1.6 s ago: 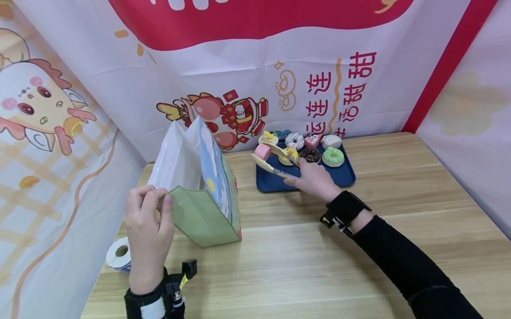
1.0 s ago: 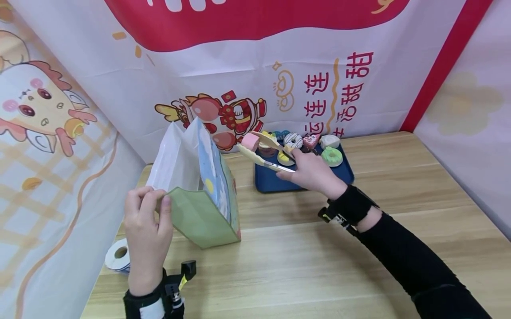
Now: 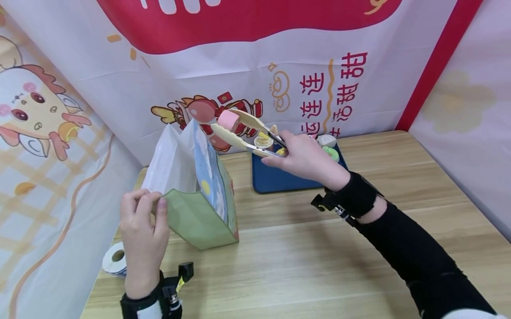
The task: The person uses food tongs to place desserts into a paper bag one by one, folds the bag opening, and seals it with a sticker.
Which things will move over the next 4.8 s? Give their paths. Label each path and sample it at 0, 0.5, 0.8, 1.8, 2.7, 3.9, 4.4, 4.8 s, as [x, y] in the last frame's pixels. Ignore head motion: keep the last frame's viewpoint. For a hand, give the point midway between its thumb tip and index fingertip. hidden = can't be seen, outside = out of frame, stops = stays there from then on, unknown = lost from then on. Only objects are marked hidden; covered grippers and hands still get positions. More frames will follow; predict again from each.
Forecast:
cream-tipped food tongs: [252, 139] [241, 136] [229, 141] [215, 159] [261, 142] [329, 158] [340, 164] [342, 168]
pink cake piece: [228, 121] [212, 115] [197, 122] [181, 148] hidden hidden hidden hidden
right hand: [267, 153] [256, 149] [247, 156] [231, 166] [277, 156] [333, 170] [345, 177] [347, 186]

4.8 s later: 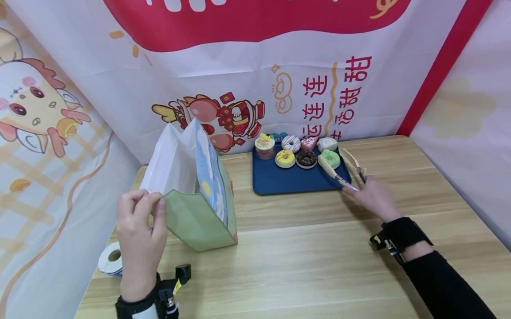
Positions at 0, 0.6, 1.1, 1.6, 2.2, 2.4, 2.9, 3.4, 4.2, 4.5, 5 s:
cream-tipped food tongs: [343, 172] [341, 174] [342, 173] [341, 173] [334, 167] [331, 164] [320, 153] [306, 147] [286, 139] [278, 139] [259, 140]
green frosted donut: [330, 159] [330, 159] [331, 158] [328, 158] [320, 150] [315, 147] [301, 134] [286, 128] [262, 120] [252, 119] [232, 122]
right hand: [347, 190] [348, 189] [349, 190] [349, 187] [343, 180] [338, 177] [327, 165] [316, 158] [299, 152] [292, 152] [277, 153]

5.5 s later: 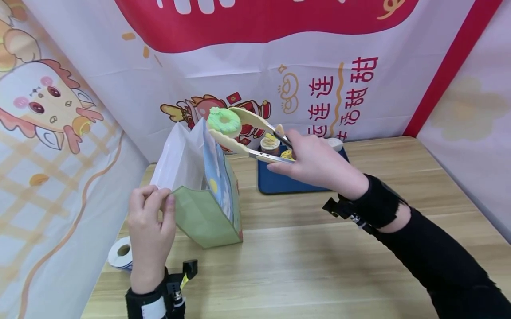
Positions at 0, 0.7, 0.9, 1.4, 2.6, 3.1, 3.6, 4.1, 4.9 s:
cream-tipped food tongs: [255, 140] [228, 151] [225, 156] [223, 160] [270, 145] [291, 147] [304, 153] [314, 162] [319, 167]
green frosted donut: [224, 122] [190, 134] [187, 139] [186, 146] hidden hidden hidden hidden hidden
right hand: [272, 156] [249, 162] [246, 166] [243, 169] [287, 159] [303, 157] [316, 165] [324, 174] [330, 179]

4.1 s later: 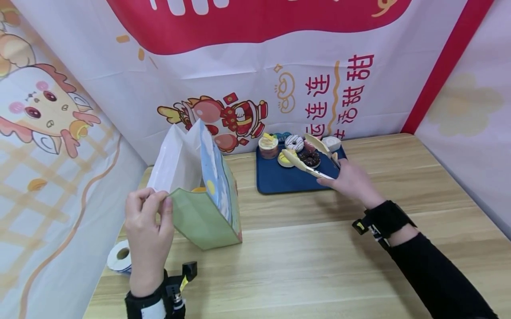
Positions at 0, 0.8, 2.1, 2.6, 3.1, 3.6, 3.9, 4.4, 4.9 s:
cream-tipped food tongs: [312, 161] [317, 166] [322, 171] [323, 170] [320, 166] [316, 162] [315, 161] [310, 156] [303, 149]
chocolate sprinkle donut: [310, 159] [310, 159] [310, 159] [312, 158] [308, 153] [304, 147] [301, 145] [294, 139] [285, 133]
right hand: [322, 173] [328, 177] [331, 182] [331, 182] [328, 177] [324, 175] [324, 172] [320, 166] [314, 160]

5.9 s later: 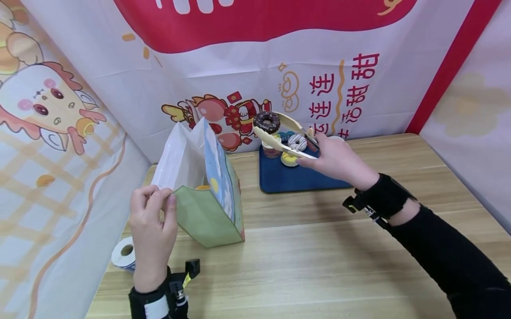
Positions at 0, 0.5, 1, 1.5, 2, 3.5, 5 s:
cream-tipped food tongs: [289, 139] [278, 138] [263, 141] [246, 145] [231, 149] [252, 139] [295, 155]
chocolate sprinkle donut: [267, 122] [253, 121] [234, 125] [214, 128] [195, 134] [202, 185] [202, 185]
right hand: [303, 154] [293, 149] [279, 157] [265, 161] [248, 158] [269, 157] [306, 165]

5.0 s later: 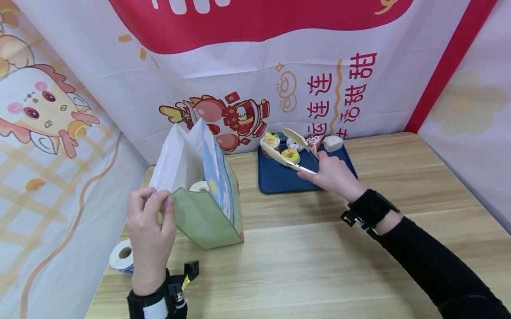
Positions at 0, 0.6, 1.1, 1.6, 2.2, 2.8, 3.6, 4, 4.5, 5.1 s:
cream-tipped food tongs: [293, 155] [298, 160] [300, 165] [301, 167] [302, 168] [303, 168] [297, 155] [290, 148] [279, 139] [259, 130]
yellow frosted donut: [290, 156] [290, 156] [290, 156] [290, 156] [290, 157] [290, 156] [282, 141] [273, 134] [259, 125] [235, 115]
right hand: [305, 165] [310, 170] [310, 176] [309, 180] [310, 180] [312, 180] [307, 168] [300, 158] [291, 151] [272, 144]

